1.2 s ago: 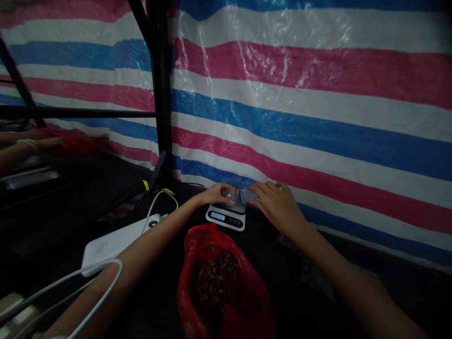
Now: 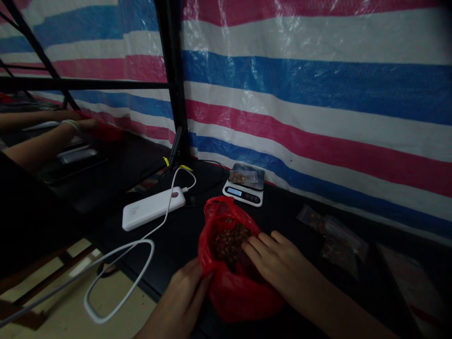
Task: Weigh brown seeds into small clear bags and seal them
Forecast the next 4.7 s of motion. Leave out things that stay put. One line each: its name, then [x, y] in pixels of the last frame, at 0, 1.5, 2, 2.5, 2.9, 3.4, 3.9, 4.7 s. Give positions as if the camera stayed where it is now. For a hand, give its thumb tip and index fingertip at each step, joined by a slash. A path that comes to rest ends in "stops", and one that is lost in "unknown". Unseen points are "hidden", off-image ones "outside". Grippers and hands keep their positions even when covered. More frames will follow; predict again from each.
small clear zip bag of seeds: [245, 177] [253, 177] [253, 174] [252, 170] [246, 175] stops
small clear plastic cup: [245, 254] [277, 180] [268, 166] [274, 191] [281, 206] [275, 206] [240, 227] [234, 237]
red plastic bag of seeds: [237, 260] [230, 240] [230, 240] [230, 240] [230, 240] [230, 240] [230, 240] [231, 258]
left hand: [212, 275]/[222, 269] [259, 182]/[258, 173] [263, 177]/[267, 168] [257, 176]/[260, 159] [236, 157]/[235, 160] [228, 154]/[232, 158] [189, 195]/[188, 199] [212, 234]/[218, 232]
right hand: [253, 250]/[245, 250] [276, 182]/[276, 175] [274, 167]/[268, 165] [276, 197]/[276, 183] [278, 209]/[281, 200] [276, 211]/[277, 201] [248, 226]/[239, 218] [237, 240]/[230, 229]

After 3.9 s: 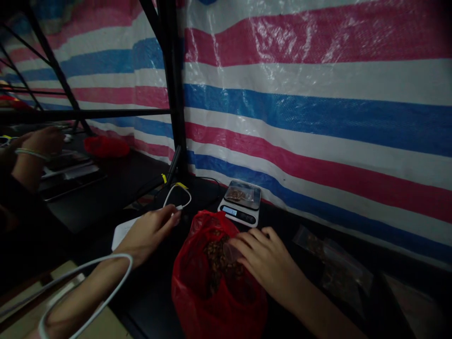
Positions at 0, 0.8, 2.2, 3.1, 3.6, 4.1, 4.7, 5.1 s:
small clear plastic cup: [232, 251] [226, 262] [256, 186] [269, 209] [266, 210] [266, 210] [271, 207] [230, 240]
red plastic bag of seeds: [219, 276] [217, 288] [213, 258] stops
left hand: [182, 216]/[181, 219] [202, 259]/[209, 256] [249, 194]/[253, 189] [238, 182]/[243, 182] [226, 173]/[232, 183] [223, 172]/[229, 182] [225, 169]/[231, 180] [179, 205]/[178, 222]
right hand: [241, 250]/[232, 241] [230, 266]/[222, 253] [264, 188]/[257, 183] [266, 213]/[272, 205] [264, 215]/[269, 205] [266, 211]/[269, 205] [268, 211]/[273, 202] [234, 241]/[229, 231]

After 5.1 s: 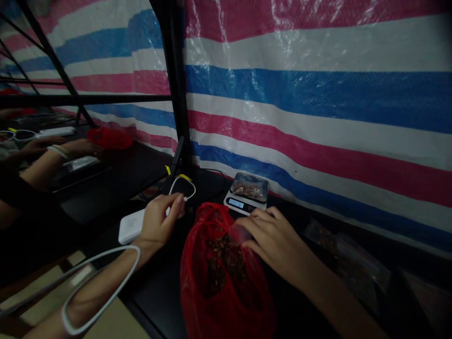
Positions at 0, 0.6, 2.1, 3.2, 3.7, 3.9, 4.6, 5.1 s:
small clear zip bag of seeds: [249, 188] [249, 188] [253, 185] [241, 170] [270, 204] [269, 212] [285, 230] [287, 229]
small clear plastic cup: [239, 234] [222, 250] [272, 176] [279, 205] hidden hidden hidden hidden
red plastic bag of seeds: [225, 273] [226, 281] [221, 265] stops
left hand: [184, 199]/[183, 216] [199, 257]/[205, 252] [260, 184]/[260, 179] [235, 156]/[247, 165] [272, 186]/[275, 195] [271, 195]/[273, 203] [286, 218]/[283, 218] [292, 229]/[284, 222]
right hand: [243, 235]/[238, 226] [232, 251]/[219, 248] [272, 180]/[267, 170] [278, 209]/[284, 197] [284, 202]/[277, 199] [288, 206]/[282, 207] [308, 224]/[297, 223] [308, 227]/[306, 224]

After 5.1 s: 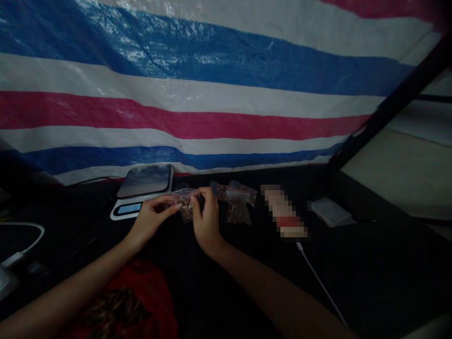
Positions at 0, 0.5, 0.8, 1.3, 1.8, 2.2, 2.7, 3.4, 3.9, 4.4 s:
small clear zip bag of seeds: [186, 205] [188, 205] [185, 200] [188, 204] [184, 210] [179, 224] [176, 221] [180, 227] [178, 225] [185, 230]
left hand: [183, 205]/[182, 201] [184, 209]/[182, 204] [182, 205]/[180, 205] [177, 199]/[180, 201] [177, 200]/[180, 199] [168, 203]/[174, 208] [162, 203]/[169, 206] [163, 206]/[171, 210] [164, 208]/[172, 211] [169, 214]/[172, 215]
right hand: [195, 196]/[194, 194] [189, 193]/[189, 196] [195, 191]/[191, 191] [197, 188]/[191, 189] [192, 192]/[189, 195] [185, 201]/[184, 201] [188, 202]/[187, 201] [190, 209]/[192, 206] [191, 207]/[190, 204] [192, 204]/[189, 206]

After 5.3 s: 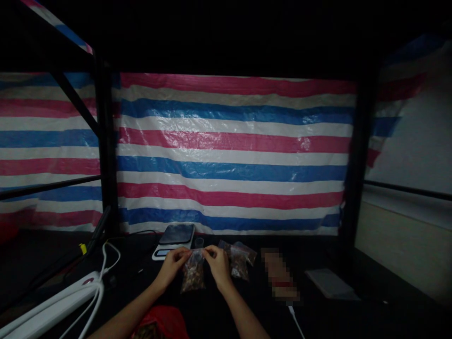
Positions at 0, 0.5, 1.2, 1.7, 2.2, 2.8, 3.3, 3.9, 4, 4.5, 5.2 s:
small clear zip bag of seeds: [194, 270] [195, 272] [194, 273] [194, 273] [197, 277] [194, 274] [197, 270] [238, 256] stops
red plastic bag of seeds: [159, 325] [159, 325] [159, 325] [159, 325] [159, 325] [159, 325] [159, 325] [159, 325] [159, 325] outside [176, 307]
left hand: [193, 252]/[193, 257] [193, 254]/[193, 259] [193, 255]/[192, 259] [192, 254]/[193, 258] [193, 256]/[194, 257] [190, 253]/[193, 256] [190, 251]/[197, 247] [169, 234]/[176, 237] [171, 236]/[179, 240] [168, 233]/[175, 239] [167, 242]/[170, 247]
right hand: [203, 249]/[201, 251] [202, 250]/[200, 250] [196, 253]/[196, 254] [195, 254]/[196, 254] [194, 258]/[196, 257] [196, 255]/[196, 257] [198, 249]/[198, 253] [238, 235]/[246, 220] [218, 246]/[221, 227] outside/[167, 334] outside

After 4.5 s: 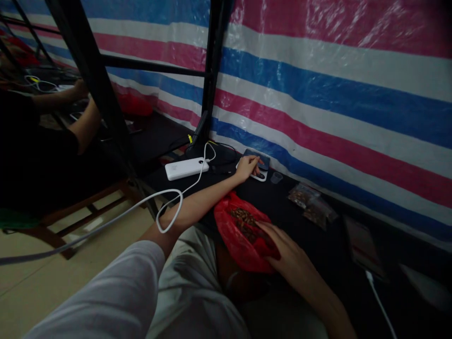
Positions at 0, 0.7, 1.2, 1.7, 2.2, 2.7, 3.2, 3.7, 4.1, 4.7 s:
red plastic bag of seeds: [245, 233] [267, 214] stops
empty clear zip bag: [428, 290] [428, 290] [428, 290] [428, 290] [428, 290] [423, 286] [430, 287] [277, 170] [271, 176] [274, 176]
left hand: [260, 158]/[263, 165] [256, 164]/[254, 169] [255, 166]/[253, 169] [257, 168]/[254, 171] [256, 168]/[253, 171] [256, 168]/[253, 170] [256, 168]/[256, 165] [271, 178]/[268, 178] [274, 176]/[270, 179] [275, 180]/[274, 185]
right hand: [274, 253]/[259, 224] [194, 230]/[188, 219] [171, 258]/[161, 245] [187, 254]/[165, 241] [214, 278]/[192, 257] [435, 291]/[443, 299] outside [286, 176]/[282, 173] [277, 181]/[273, 175] [279, 182]/[277, 177]

